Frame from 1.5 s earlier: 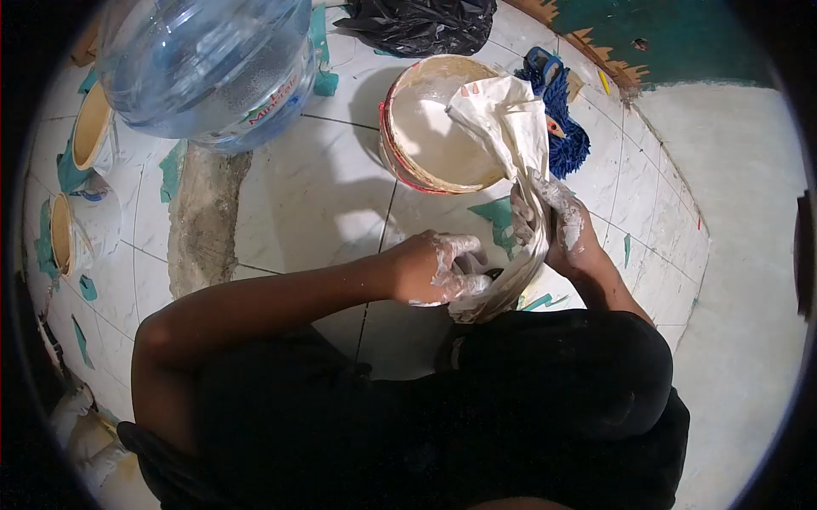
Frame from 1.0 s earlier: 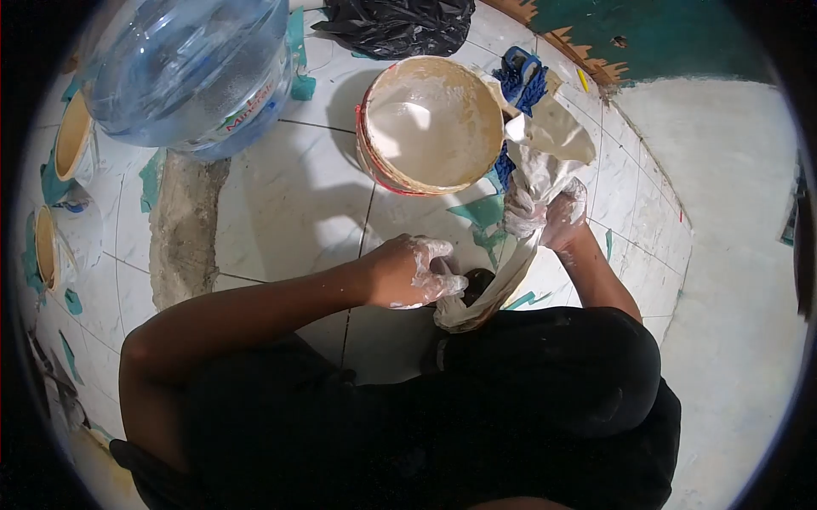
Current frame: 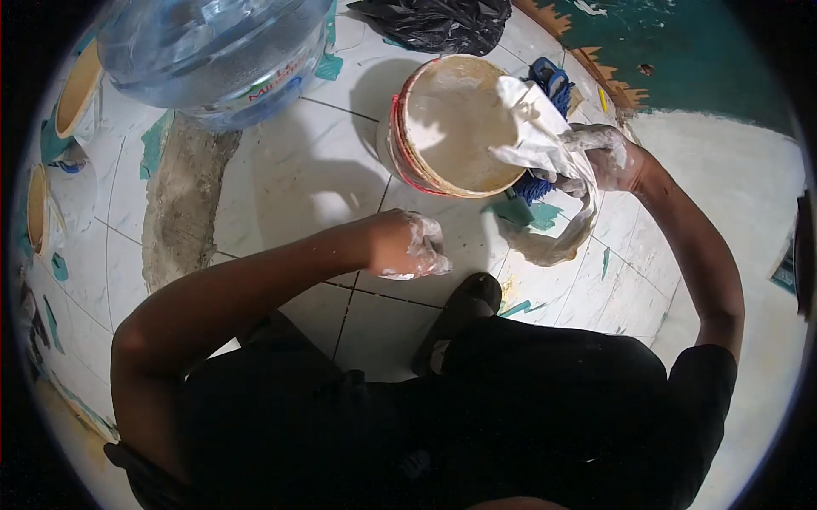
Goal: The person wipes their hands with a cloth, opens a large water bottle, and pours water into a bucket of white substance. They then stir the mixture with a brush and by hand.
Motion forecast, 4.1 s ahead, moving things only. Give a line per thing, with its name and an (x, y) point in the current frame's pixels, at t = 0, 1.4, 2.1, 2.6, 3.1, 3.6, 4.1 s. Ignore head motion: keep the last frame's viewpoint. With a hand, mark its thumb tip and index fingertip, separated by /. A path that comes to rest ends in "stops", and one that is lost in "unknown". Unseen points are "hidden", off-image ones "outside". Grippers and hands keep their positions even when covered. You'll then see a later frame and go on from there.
white cloth rag: (559, 153) (487, 122) (514, 113) (551, 128) (538, 130) (536, 131) (531, 128)
left hand: (444, 267)/(428, 262) (424, 265)/(403, 258) (425, 265)/(405, 255) (425, 266)/(405, 259) (435, 274)/(414, 264) (433, 280)/(412, 270) (428, 282)/(407, 272)
right hand: (571, 144)/(545, 145) (477, 106)/(469, 104) (515, 91)/(500, 90) (546, 118)/(531, 93) (546, 116)/(517, 109) (518, 125)/(507, 117) (518, 121)/(510, 117)

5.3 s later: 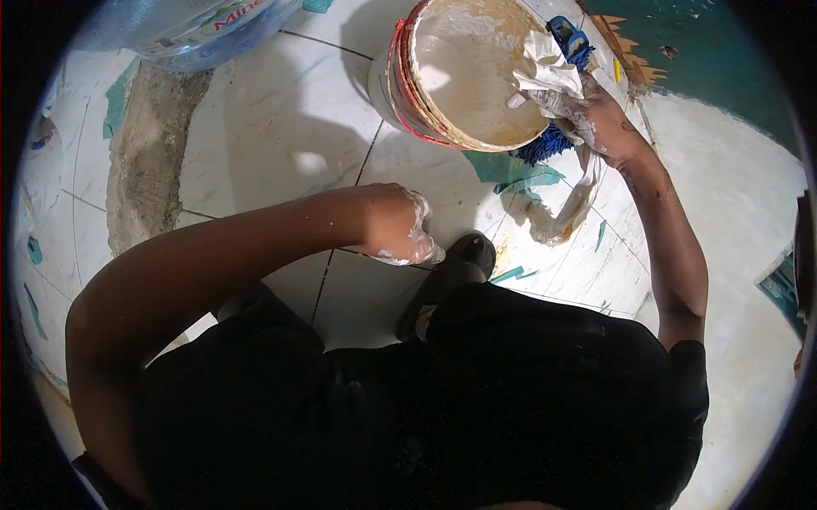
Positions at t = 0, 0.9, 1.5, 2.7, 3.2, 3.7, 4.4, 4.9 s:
white cloth rag: (564, 102) (564, 102) (557, 95) (554, 103) (568, 87) (586, 84) (578, 78) (569, 79)
right hand: (550, 101)/(545, 81) (553, 102)/(551, 86) (556, 85)/(548, 81) (544, 104)/(543, 91) (560, 98)/(556, 81) (578, 80)/(569, 75) (576, 79)/(567, 69) (560, 83)/(556, 77)

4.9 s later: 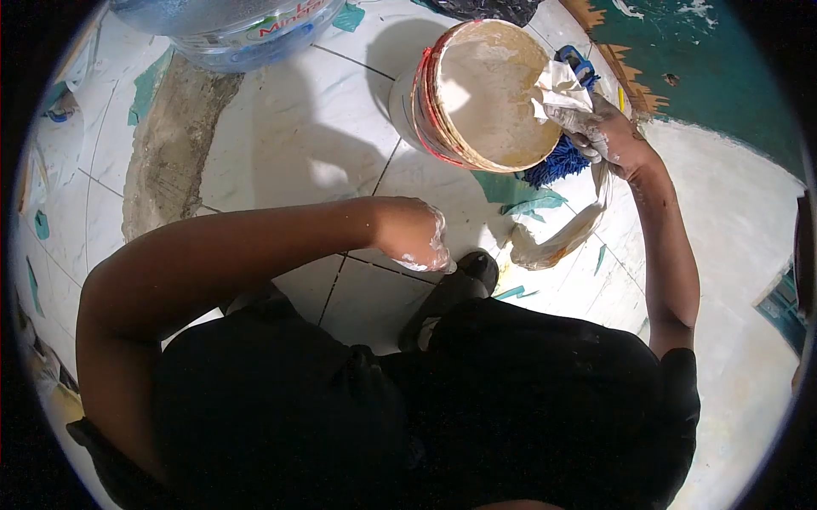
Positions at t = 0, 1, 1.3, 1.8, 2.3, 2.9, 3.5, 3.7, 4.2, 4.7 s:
white cloth rag: (574, 108) (571, 111) (570, 116) (562, 114) (561, 120) (566, 117) (567, 119) (565, 118) (622, 149) (683, 173)
right hand: (566, 112)/(563, 106) (561, 118)/(554, 113) (569, 114)/(566, 119) (553, 114)/(552, 100) (563, 118)/(555, 109) (560, 114)/(555, 114) (569, 123)/(562, 111) (568, 120)/(564, 113) (660, 103)/(609, 97) (722, 121)/(647, 121)

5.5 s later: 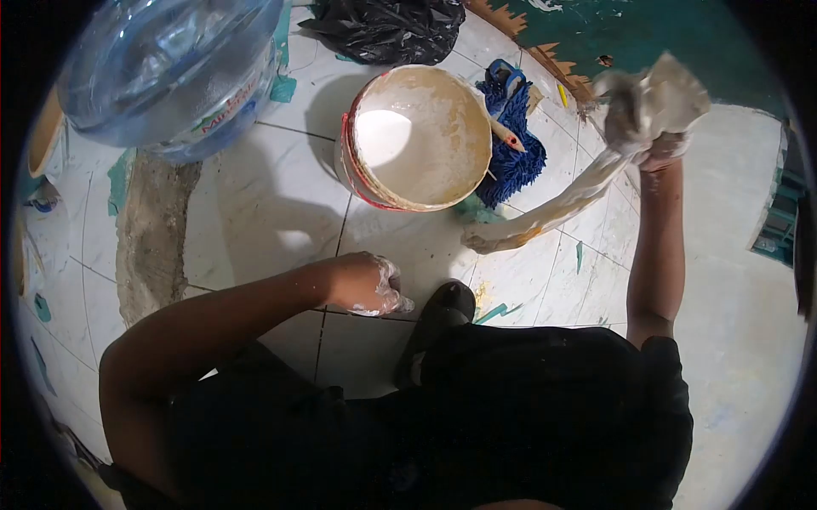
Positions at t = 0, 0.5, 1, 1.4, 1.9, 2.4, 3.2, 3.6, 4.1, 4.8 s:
white cloth rag: (625, 143) (717, 131) (637, 20) (566, 1) (505, 55) stops
left hand: (410, 306)/(388, 296) (409, 307)/(387, 300) (409, 307)/(389, 295) (394, 301)/(379, 295) (400, 286)/(388, 283) (402, 291)/(392, 285) (404, 302)/(388, 294) (406, 304)/(386, 294) stops
right hand: (673, 85)/(599, 81) (763, 111)/(720, 43) (715, 18)/(707, 22) outside (554, 25)/(587, 2) (580, 64)/(610, 25) (496, 126)/(483, 93) (501, 135)/(485, 113) (511, 150)/(493, 114) (522, 175)/(523, 126)

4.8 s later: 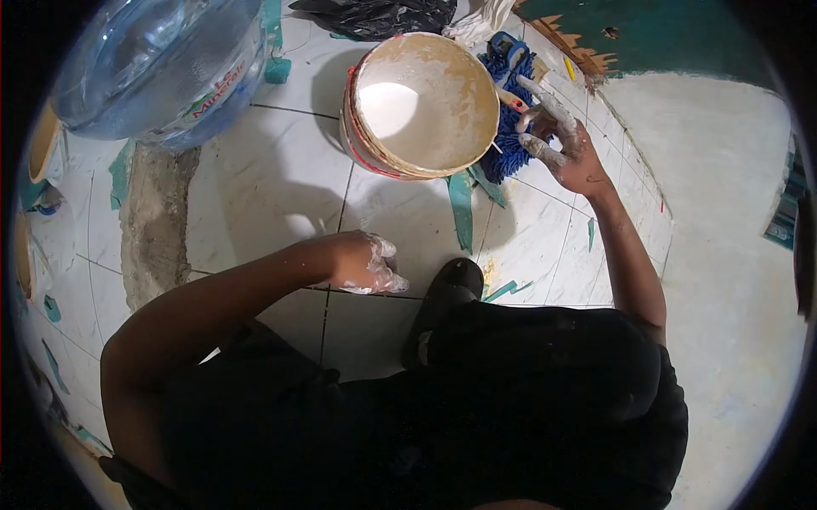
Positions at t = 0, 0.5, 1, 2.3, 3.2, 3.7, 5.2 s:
left hand: (402, 286)/(387, 275) (402, 286)/(383, 279) (400, 287)/(384, 276) (393, 282)/(379, 273) (397, 283)/(380, 274) (398, 284)/(380, 277) (400, 231)/(380, 214)
right hand: (523, 143)/(523, 92) (537, 115)/(481, 121) (528, 126)/(488, 124) (509, 151)/(512, 113) (515, 145)/(516, 106) (546, 113)/(503, 117) (509, 160)/(525, 118)

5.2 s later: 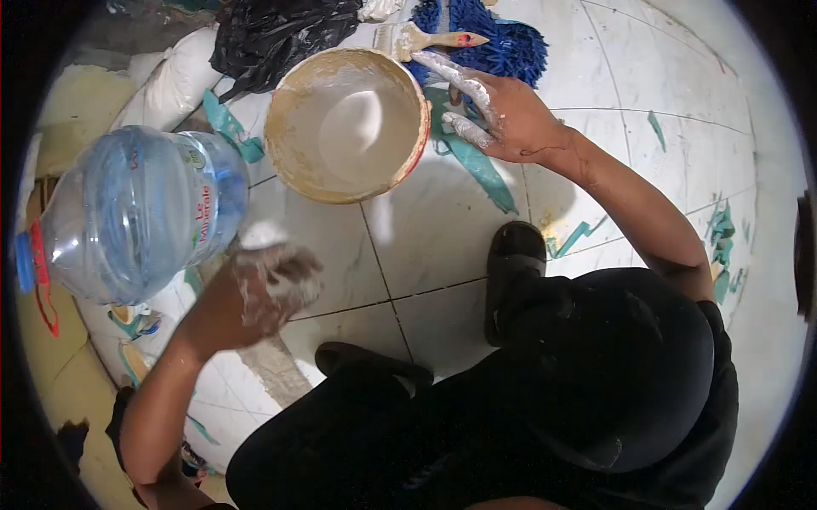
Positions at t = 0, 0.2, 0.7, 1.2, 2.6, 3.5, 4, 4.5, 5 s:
left hand: (314, 290)/(313, 271) (341, 116)/(352, 84) (246, 87)/(240, 65) (245, 117)/(251, 85) (274, 100)/(277, 79) (240, 94)/(268, 70) (224, 103)/(270, 65) (283, 105)/(285, 86) (288, 105)/(285, 85)
right hand: (456, 121)/(436, 68) (458, 120)/(434, 85) (464, 115)/(433, 85) (469, 102)/(440, 76) (423, 39)/(393, 26) (488, 38)/(384, 84) (474, 65)/(387, 111) (427, 198)/(401, 140) (453, 203)/(453, 169)

